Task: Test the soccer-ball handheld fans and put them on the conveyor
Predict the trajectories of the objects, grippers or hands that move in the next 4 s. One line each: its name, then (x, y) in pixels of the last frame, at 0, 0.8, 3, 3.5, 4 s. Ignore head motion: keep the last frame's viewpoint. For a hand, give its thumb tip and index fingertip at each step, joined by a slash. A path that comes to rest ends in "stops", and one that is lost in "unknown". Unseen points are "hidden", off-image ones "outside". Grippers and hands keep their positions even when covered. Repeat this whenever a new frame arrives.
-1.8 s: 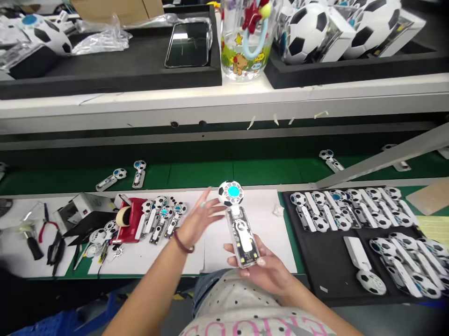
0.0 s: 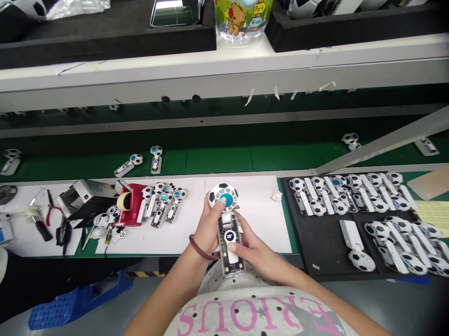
soccer-ball handheld fan: (228, 231) (247, 217) (249, 147) stops
soccer-ball handheld fan: (156, 160) (156, 160) (156, 160) (156, 160) (197, 124)
left hand: (224, 199)/(222, 195) (218, 215)/(224, 230) unknown
right hand: (230, 245)/(230, 210) (243, 232)/(239, 213) unknown

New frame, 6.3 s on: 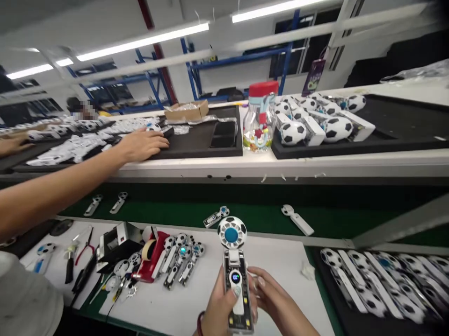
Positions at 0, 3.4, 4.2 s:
soccer-ball handheld fan: (236, 273) (282, 204) (282, 204)
soccer-ball handheld fan: (216, 217) (252, 217) (264, 273)
left hand: (238, 277)/(246, 272) (252, 231)/(251, 231) (268, 291)/(259, 271)
right hand: (261, 277)/(248, 273) (292, 223)/(292, 228) (262, 245)/(259, 252)

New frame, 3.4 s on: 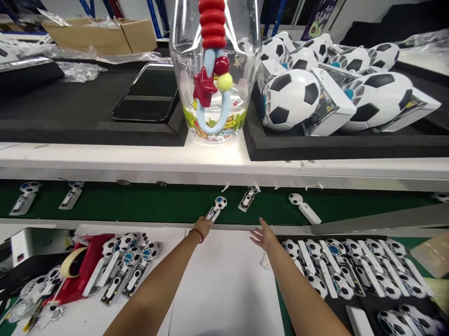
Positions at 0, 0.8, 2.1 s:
soccer-ball handheld fan: (215, 210) (208, 331) outside
left hand: (214, 227)/(213, 226) outside/(207, 307) outside
right hand: (257, 218)/(256, 221) (211, 284)/(208, 287) outside/(171, 326)

